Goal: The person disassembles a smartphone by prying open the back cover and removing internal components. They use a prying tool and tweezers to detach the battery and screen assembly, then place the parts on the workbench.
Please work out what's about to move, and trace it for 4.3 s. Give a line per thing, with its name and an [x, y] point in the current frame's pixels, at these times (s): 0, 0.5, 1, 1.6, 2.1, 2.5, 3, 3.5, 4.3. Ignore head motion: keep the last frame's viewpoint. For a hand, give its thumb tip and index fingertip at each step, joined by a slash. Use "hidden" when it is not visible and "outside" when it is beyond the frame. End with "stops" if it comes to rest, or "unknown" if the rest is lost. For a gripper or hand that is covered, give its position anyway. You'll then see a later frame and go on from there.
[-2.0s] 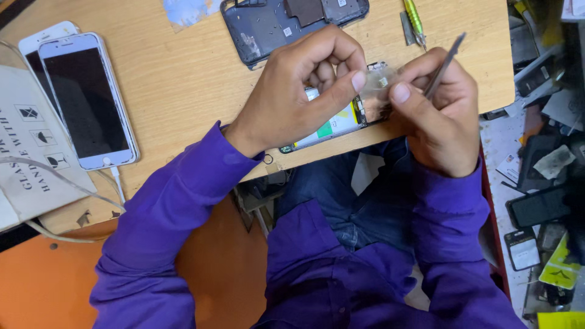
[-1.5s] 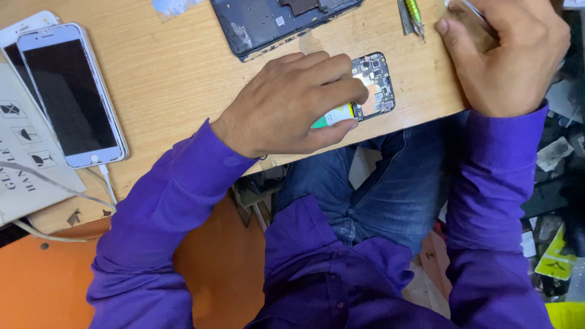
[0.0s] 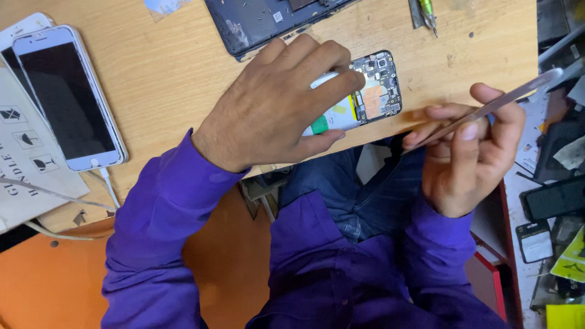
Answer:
opened smartphone frame with circuit board: [338, 98] [327, 98] [324, 97] [321, 99] [317, 102] [330, 100] [320, 109] [319, 98] [313, 126]
metal tweezers: [483, 111] [459, 159] [479, 143] [404, 150] [506, 61] outside hidden hidden [484, 30]
white phone battery with yellow edges: [329, 106] [323, 104] [318, 103] [310, 102] [310, 105] [319, 105] [311, 110] [310, 100] [300, 128]
left hand: [336, 131]/[351, 85] [332, 140]/[360, 108] [352, 124]/[365, 109] [308, 133]/[309, 103] [308, 142]/[309, 72] [307, 141]/[299, 70] [295, 141]/[292, 68] [298, 130]/[288, 58] [227, 183]/[260, 143]
right hand: [468, 125]/[488, 98] [443, 165]/[429, 154] [445, 135]/[445, 128] [368, 140]/[388, 133] [463, 98]/[501, 61] [478, 24]/outside outside outside [327, 154]/[325, 91]

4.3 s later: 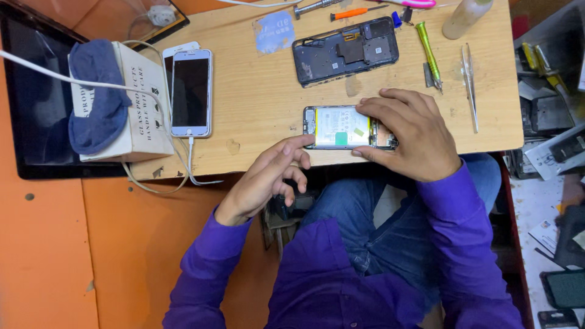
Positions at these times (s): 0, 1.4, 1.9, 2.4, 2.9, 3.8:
left hand: [290, 146]/[313, 140] [319, 138]/[309, 133] [319, 135]/[310, 134] [320, 142]/[313, 141] [318, 133]/[311, 129] [317, 137]/[310, 140]

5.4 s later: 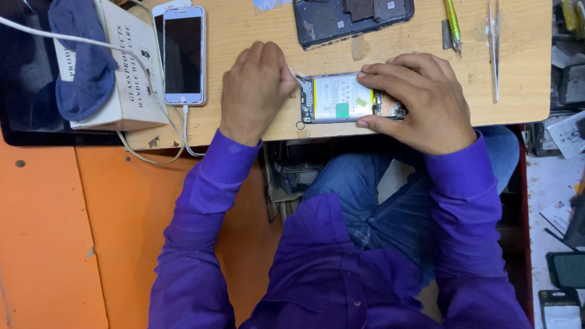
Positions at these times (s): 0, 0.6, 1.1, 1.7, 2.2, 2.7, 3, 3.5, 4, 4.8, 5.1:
opened smartphone frame with circuit board: [353, 98] [355, 96] [353, 96] [353, 95] [357, 94] [359, 99] [358, 100] [361, 101] [362, 101] [366, 102] [367, 103]
white phone battery with yellow edges: [344, 98] [346, 98] [347, 96] [347, 96] [348, 95] [349, 99] [348, 100] [350, 101] [352, 100] [356, 102] [358, 101]
small dark and clear tape strip: [300, 80] hidden hidden hidden [238, 112] [238, 116] stops
left hand: [279, 63]/[271, 66] [255, 95]/[259, 83] [223, 97]/[218, 92] [229, 115]/[233, 93] [234, 136]/[237, 127] [261, 130]/[262, 108] [302, 130]/[320, 115] [287, 95]/[323, 118] [283, 99]/[324, 119] [289, 110]/[330, 121] [290, 112]/[332, 120]
right hand: [361, 124]/[363, 78] [363, 123]/[365, 76] [362, 121]/[364, 74] [362, 121]/[364, 74] [365, 121]/[368, 73] stops

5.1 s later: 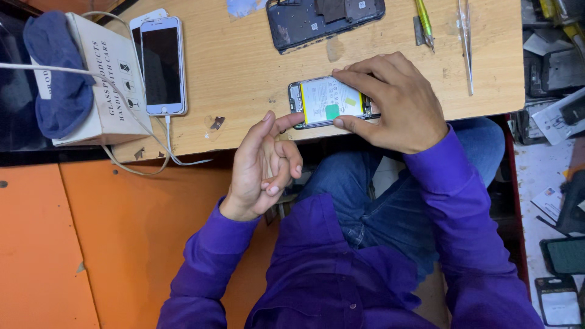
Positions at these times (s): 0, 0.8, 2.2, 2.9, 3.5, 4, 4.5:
opened smartphone frame with circuit board: [336, 101] [329, 106] [340, 108] [311, 100] [348, 89] [349, 96] [348, 97]
white phone battery with yellow edges: [331, 100] [324, 103] [439, 44] [235, 67] [241, 63] stops
left hand: [261, 114]/[306, 120] [300, 138]/[290, 112] [307, 130]/[299, 112] [305, 124]/[289, 117] [320, 148]/[313, 122] [322, 149]/[318, 126] [321, 145]/[321, 132]
right hand: [340, 123]/[337, 74] [327, 139]/[336, 78] [444, 63]/[433, 28] [213, 81]/[197, 44] [393, 93]/[397, 97] [387, 90]/[399, 82] [363, 76]/[369, 76]

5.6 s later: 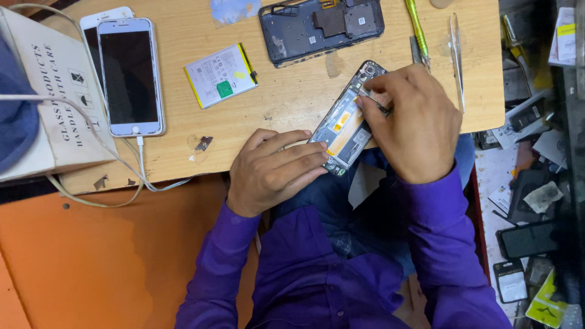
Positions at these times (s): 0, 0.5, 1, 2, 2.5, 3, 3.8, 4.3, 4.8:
opened smartphone frame with circuit board: [352, 117] [357, 115] [359, 116] [418, 97] [404, 92] [405, 90] [386, 83] [361, 73] [331, 69]
phone screen panel with orange flex cable: hidden hidden hidden hidden hidden [416, 93] [420, 91] [404, 93] [405, 111]
left hand: [322, 170]/[322, 157] [323, 169]/[323, 156] [322, 166]/[325, 152] [386, 172]/[378, 116] [374, 158]/[367, 110] [378, 160]/[366, 111] [358, 144]/[351, 104] [317, 123]/[334, 77] [290, 107]/[322, 67]
right hand: [361, 100]/[373, 88] [340, 138]/[348, 130] [364, 172]/[371, 167] [390, 159]/[434, 63] [393, 133]/[446, 53] [410, 132]/[437, 55] [408, 121]/[434, 53] [396, 114]/[424, 60] [395, 133]/[431, 84]

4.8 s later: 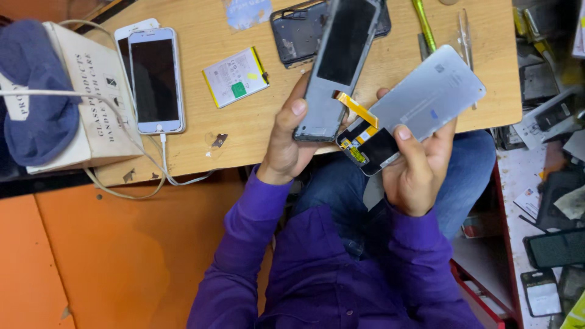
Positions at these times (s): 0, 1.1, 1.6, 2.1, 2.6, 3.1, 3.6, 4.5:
opened smartphone frame with circuit board: [338, 69] [388, 59] [396, 38] [396, 82] [410, 102] [380, 108] [382, 99] [382, 99]
phone screen panel with orange flex cable: [411, 110] [236, 78] [188, 70] [200, 56] stops
tiny black phone component: [307, 75] [307, 75] [307, 75] [307, 75] [325, 86] [344, 99] [364, 112] [355, 120]
left hand: [299, 102]/[332, 68] [361, 130]/[352, 95] [357, 119]/[353, 86] [376, 142]/[356, 85] [303, 89]/[313, 71] [306, 77]/[300, 73] [356, 112]/[356, 110] [344, 124]/[346, 124]
right hand: [399, 129]/[435, 83] [231, 78]/[209, 32] [188, 76]/[157, 25] [481, 53]/[486, 18] [409, 79]/[408, 49] [381, 89]/[393, 73] [366, 112]/[365, 95] [359, 123]/[355, 110]

